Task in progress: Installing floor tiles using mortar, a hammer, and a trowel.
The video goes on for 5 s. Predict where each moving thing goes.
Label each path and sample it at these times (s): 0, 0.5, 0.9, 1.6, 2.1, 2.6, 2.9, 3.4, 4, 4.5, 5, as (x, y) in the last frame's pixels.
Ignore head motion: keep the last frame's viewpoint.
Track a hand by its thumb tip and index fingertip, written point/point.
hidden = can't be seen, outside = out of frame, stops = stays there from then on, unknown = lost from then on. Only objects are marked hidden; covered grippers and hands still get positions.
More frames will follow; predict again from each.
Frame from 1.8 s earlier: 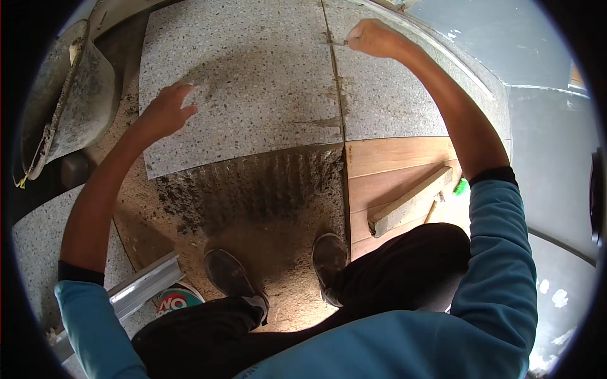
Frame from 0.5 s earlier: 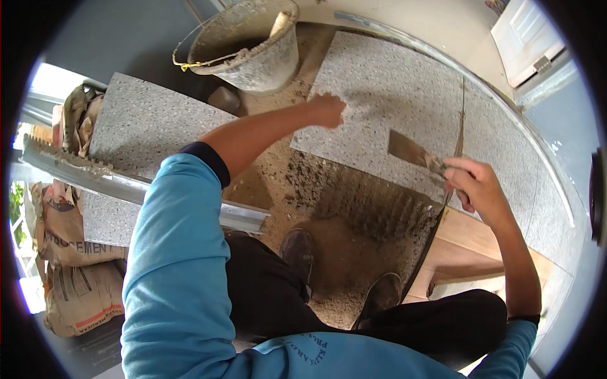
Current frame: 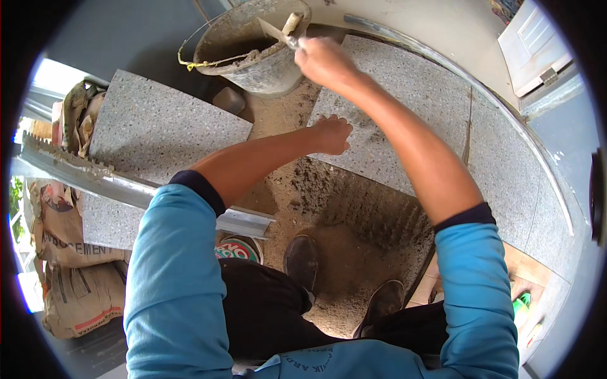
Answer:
small metal trowel with orange and black handle: (287, 40) (476, 97) (481, 111) (479, 122) (480, 144) (478, 160) (477, 174) (472, 199) (464, 219) (442, 240) (434, 231)
left hand: (345, 148)/(344, 132) (363, 150)/(371, 132) (372, 159)/(390, 141) stops
right hand: (292, 41)/(297, 39) (484, 108)/(488, 114) (487, 117)/(491, 125) (483, 118)/(491, 126) (484, 143)/(493, 158) (482, 159)/(491, 174) (481, 176)/(487, 192) (477, 203)/(482, 217) (471, 225)/(472, 236) (447, 253)/(447, 250) (440, 244)/(439, 230)

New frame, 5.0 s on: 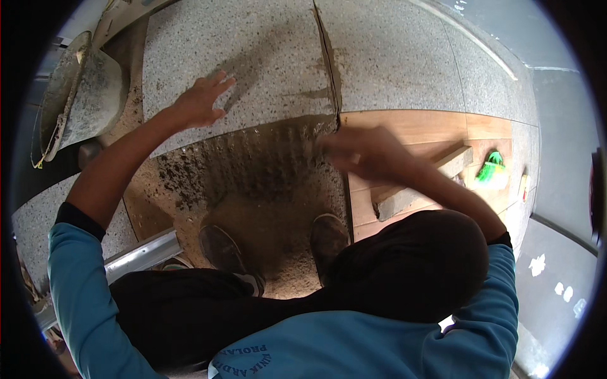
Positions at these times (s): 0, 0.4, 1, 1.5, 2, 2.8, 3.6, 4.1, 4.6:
small metal trowel with orange and black handle: (320, 146) outside (344, 18) (357, 66) (366, 106) (341, 10) outside stops
right hand: (337, 156)/(324, 141) (348, 4)/outside (356, 19)/(361, 25) (372, 70)/(377, 76) (382, 113)/(384, 115) (348, 21)/(353, 26) outside outside outside

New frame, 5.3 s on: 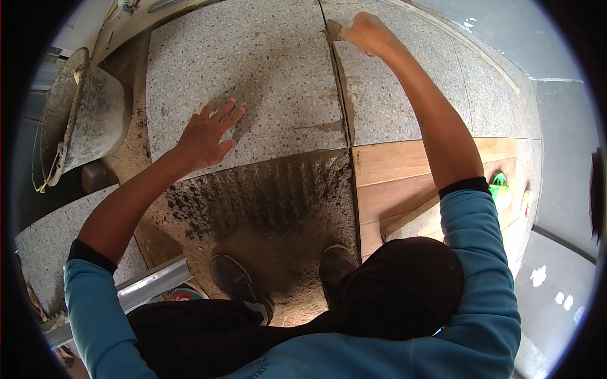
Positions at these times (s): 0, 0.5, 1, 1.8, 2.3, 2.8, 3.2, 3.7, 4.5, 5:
small metal trowel with orange and black handle: (339, 31) (345, 50) (354, 75) (333, 15) (333, 23) (346, 71) (352, 95) (364, 143) (340, 31) (350, 84)
right hand: (342, 30)/(360, 44) (350, 53)/(368, 65) (364, 77)/(377, 90) (332, 7)/(346, 21) (334, 20)/(343, 27) (352, 69)/(365, 82) (359, 99)/(372, 107) (376, 151)/(383, 159) (345, 30)/(353, 38) (359, 87)/(369, 98)

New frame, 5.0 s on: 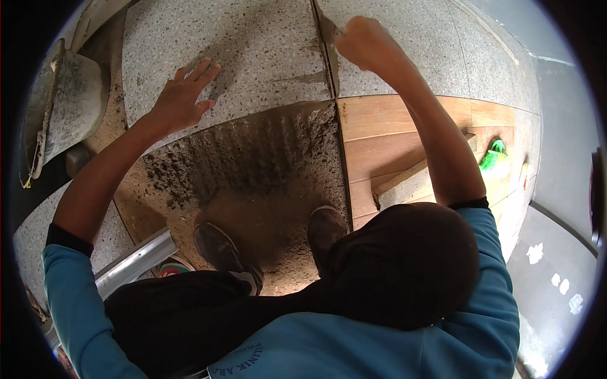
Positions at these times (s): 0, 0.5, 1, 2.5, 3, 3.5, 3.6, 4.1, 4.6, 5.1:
small metal trowel with orange and black handle: (333, 33) (346, 83) (353, 118) outside (337, 45) (350, 93) (350, 103) (363, 102) (348, 55) (340, 141)
right hand: (343, 36)/(354, 48) (356, 91)/(364, 97) (366, 132)/(374, 140) outside (351, 45)/(365, 58) (361, 96)/(372, 104) (362, 108)/(372, 114) (380, 114)/(383, 120) (363, 66)/(370, 73) (367, 149)/(364, 146)

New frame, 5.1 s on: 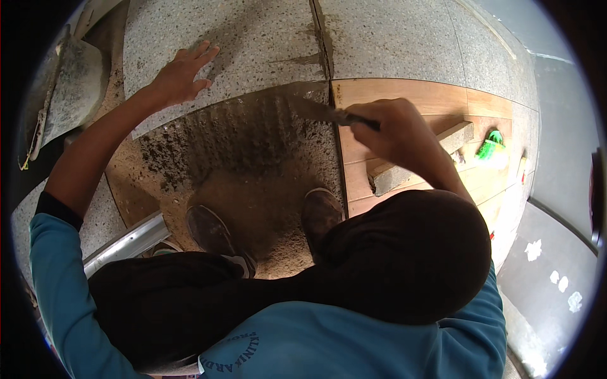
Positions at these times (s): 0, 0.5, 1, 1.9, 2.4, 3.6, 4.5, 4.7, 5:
small metal trowel with orange and black handle: (334, 116) outside outside (332, 72) (271, 139) outside (327, 9) (335, 34) (344, 76)
right hand: (360, 123)/(358, 121) outside outside (351, 71)/(357, 76) (299, 145)/(288, 132) outside (339, 12)/(344, 15) (345, 42)/(352, 46) (355, 83)/(360, 90)

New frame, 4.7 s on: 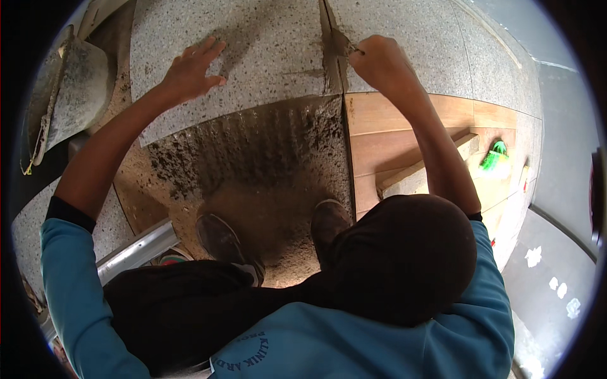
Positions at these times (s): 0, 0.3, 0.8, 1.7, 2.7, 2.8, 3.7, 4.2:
small metal trowel with orange and black handle: (349, 46) (357, 90) (333, 145) (258, 172) (285, 210) stops
left hand: (215, 79)/(220, 43) (218, 78)/(221, 42) (217, 78)/(218, 42) (151, 89)/(133, 96) (149, 91)/(140, 98) (148, 92)/(138, 99) (147, 91)/(138, 100) (145, 92)/(134, 102)
right hand: (360, 56)/(366, 61) (369, 99)/(373, 106) (352, 162)/(344, 144) (299, 182)/(279, 163) (317, 184)/(307, 167) (332, 158)/(328, 141) (353, 98)/(352, 83) (336, 111)/(342, 88)

